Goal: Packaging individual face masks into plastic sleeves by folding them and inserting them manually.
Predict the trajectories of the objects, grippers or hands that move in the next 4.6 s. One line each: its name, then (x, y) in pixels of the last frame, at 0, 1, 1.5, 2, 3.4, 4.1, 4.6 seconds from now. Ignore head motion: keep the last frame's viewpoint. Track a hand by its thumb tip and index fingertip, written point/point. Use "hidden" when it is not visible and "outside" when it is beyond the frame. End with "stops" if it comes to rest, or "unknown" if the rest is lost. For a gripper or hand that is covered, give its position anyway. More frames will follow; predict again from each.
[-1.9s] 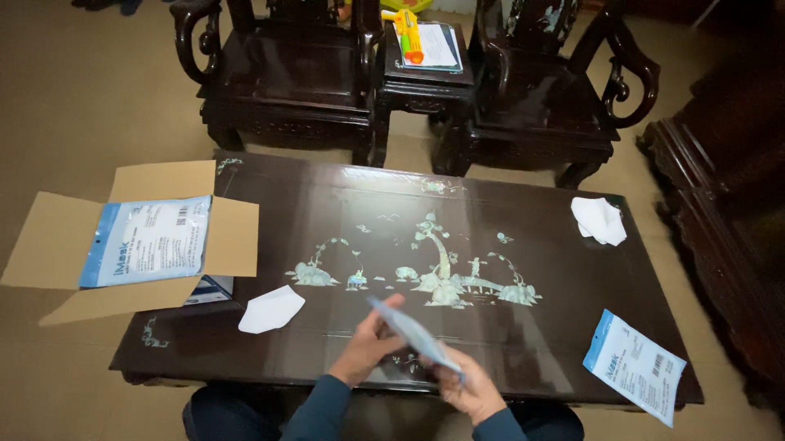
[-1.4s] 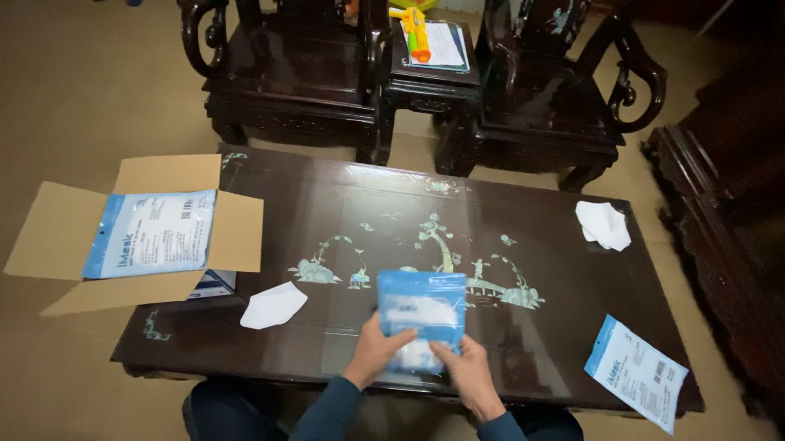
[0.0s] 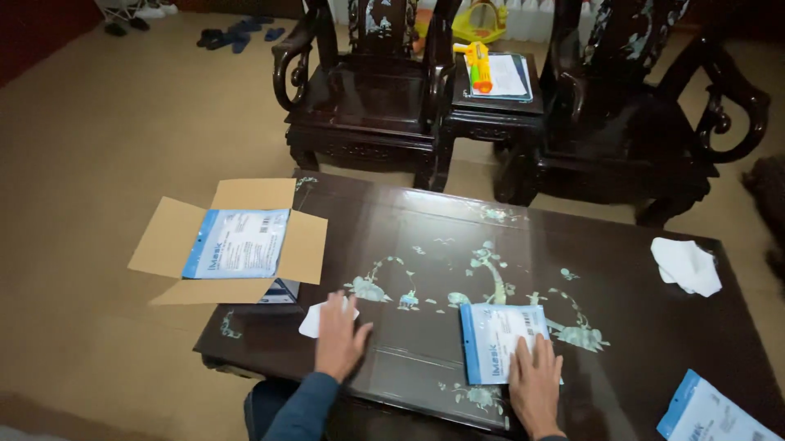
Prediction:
blue and white plastic mask sleeve: (505, 343) (512, 344) (512, 344) (512, 344) (515, 342) (504, 341) (489, 353)
white face mask: (321, 318) (396, 298) (430, 377) (428, 381) (453, 344) (468, 349) (463, 359)
left hand: (375, 325)/(359, 295) (382, 292)/(384, 287) (420, 361)/(411, 353) (421, 371)/(424, 357) (455, 333)/(460, 333) (475, 341)/(477, 350) (465, 341)/(476, 346)
right hand: (512, 359)/(519, 340) (480, 358)/(474, 354) (442, 367)/(441, 363) (439, 375)/(442, 356) (483, 358)/(490, 357) (486, 361)/(491, 357) (470, 370)/(475, 376)

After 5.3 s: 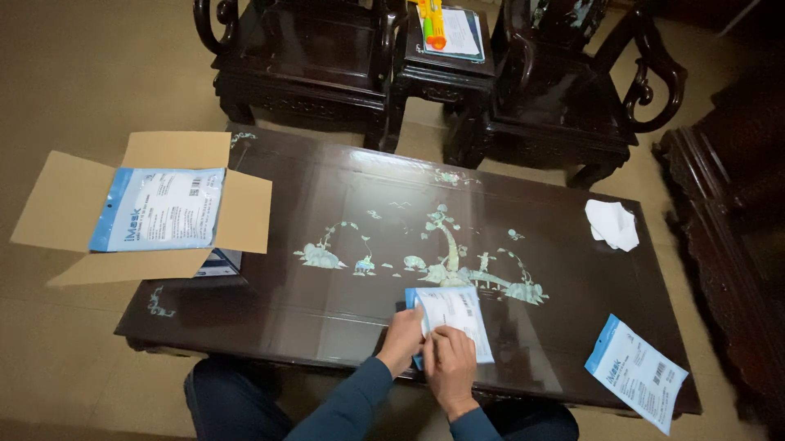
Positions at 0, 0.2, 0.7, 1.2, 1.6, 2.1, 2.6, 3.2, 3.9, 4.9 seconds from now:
blue and white plastic mask sleeve: (449, 323) (440, 320) (428, 328) (415, 315) (410, 301) (448, 299) (411, 312) (295, 231) (160, 210) (188, 210)
left hand: (420, 305)/(424, 325) (437, 314)/(441, 326) (419, 316)/(419, 320) (400, 320)/(387, 303) (407, 319)/(401, 292) (397, 296)/(382, 275) (400, 306)/(405, 301) (261, 237)/(258, 230) (186, 196)/(143, 174) (225, 214)/(193, 180)
right hand: (429, 337)/(432, 339) (420, 344)/(425, 341) (449, 332)/(447, 320) (433, 323)/(451, 304) (420, 325)/(421, 305) (444, 306)/(438, 313) (434, 354)/(426, 312) (433, 315)/(454, 299) (429, 310)/(449, 296) (427, 317)/(447, 301)

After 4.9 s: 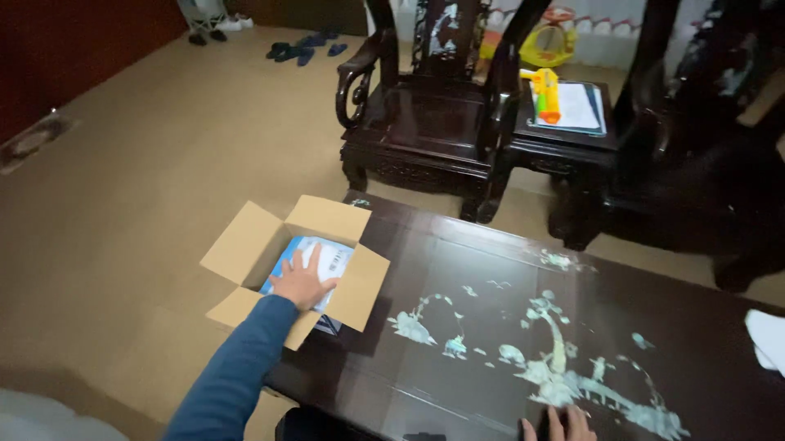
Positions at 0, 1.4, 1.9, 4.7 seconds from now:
blue and white plastic mask sleeve: (309, 272) (298, 275) (274, 291) (274, 291)
stack of white face masks: (768, 339) (768, 339) (768, 339) (373, 362)
left hand: (338, 281)/(317, 247) (330, 276)/(329, 252) (340, 278)/(334, 277) (419, 333)/(411, 318)
right hand: (524, 423)/(551, 409) (524, 418)/(548, 408) (524, 421)/(549, 408) outside

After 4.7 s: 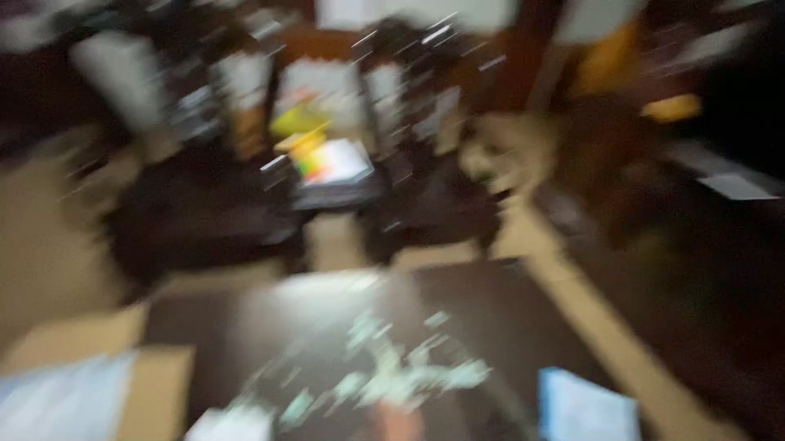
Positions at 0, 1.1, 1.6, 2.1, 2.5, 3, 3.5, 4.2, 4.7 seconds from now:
stack of white face masks: (231, 426) (258, 436) outside stops
white face mask: hidden hidden (346, 425) (372, 422) (377, 417) (383, 416) (394, 411) outside (341, 440)
left hand: (278, 376)/(269, 366) (246, 437)/(223, 412) (339, 431)/(337, 429) outside/(344, 423) outside/(369, 421) outside/(359, 425) (372, 424)/(354, 401) (359, 437)/(360, 411) (345, 415)/(333, 385)
right hand: (424, 431)/(440, 408) (388, 436)/(406, 410) (358, 440)/(355, 437) outside/(382, 417) outside/(418, 416) outside/(397, 428) (400, 429)/(397, 436) outside/(380, 436) outside/(351, 432)

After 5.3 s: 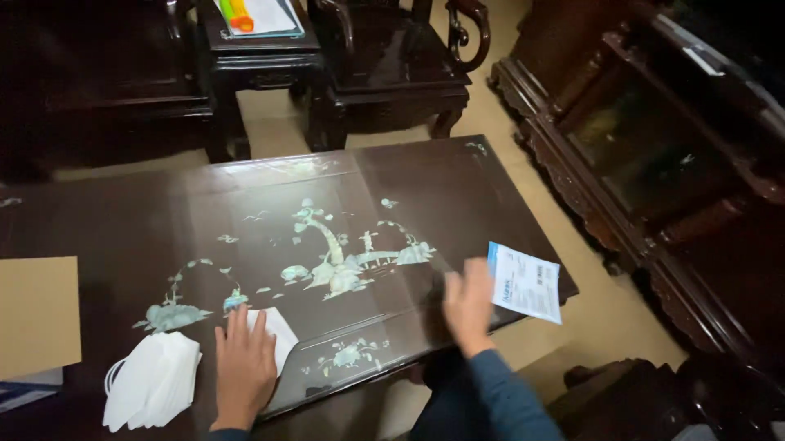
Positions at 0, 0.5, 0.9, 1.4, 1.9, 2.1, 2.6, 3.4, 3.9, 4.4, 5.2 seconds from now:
blue and white plastic mask sleeve: (525, 282) (402, 282) (356, 289) (356, 289) (357, 287) (358, 286) (353, 292) (315, 331) (335, 329) (341, 324) (403, 287)
white face mask: (272, 336) (277, 337) (275, 350) (267, 345) (276, 348) (285, 342) (315, 325) hidden hidden hidden hidden
left hand: (270, 338)/(263, 314) (286, 340)/(272, 316) (276, 353)/(261, 328) (264, 343)/(220, 330) (267, 343)/(275, 339) (278, 335)/(284, 333) (308, 321)/(315, 311) (313, 330)/(322, 326) (321, 327)/(321, 319) (309, 340)/(295, 317) (151, 374)/(110, 363)
right hand: (453, 277)/(470, 260) (385, 319)/(390, 292) (293, 344)/(305, 346) (279, 338)/(281, 341) (334, 313)/(345, 307) (342, 315)/(340, 301) (344, 324)/(352, 328) (311, 369)/(309, 351) (366, 321)/(368, 304) (329, 342)/(332, 315) (393, 300)/(395, 281)

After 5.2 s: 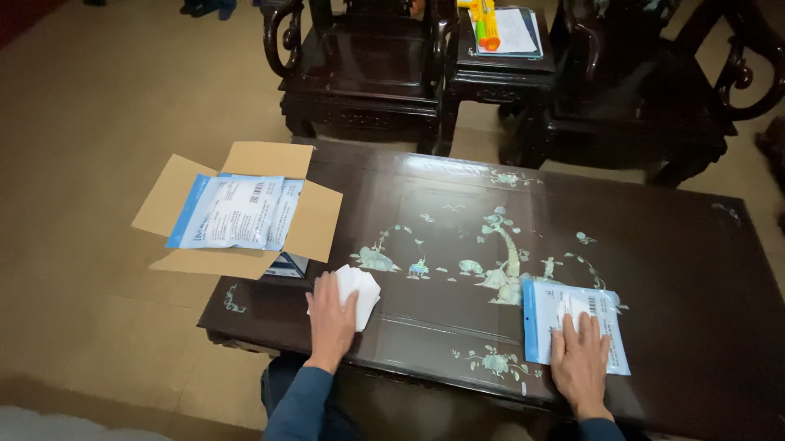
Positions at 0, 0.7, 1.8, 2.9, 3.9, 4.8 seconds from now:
blue and white plastic mask sleeve: (575, 326) (579, 327) (579, 327) (579, 327) (580, 327) (520, 318)
white face mask: hidden (418, 290) (460, 307) (461, 336) (433, 319) (468, 333)
left hand: (352, 294)/(333, 274) (413, 298)/(412, 291) (448, 316)/(441, 296) (450, 317)/(450, 325) (431, 310)/(436, 314) (467, 326)/(472, 328)
right hand: (557, 334)/(565, 317) (486, 327)/(472, 327) (478, 314)/(480, 310) (469, 315)/(477, 332) (532, 319)/(555, 312) (497, 335)/(499, 332)

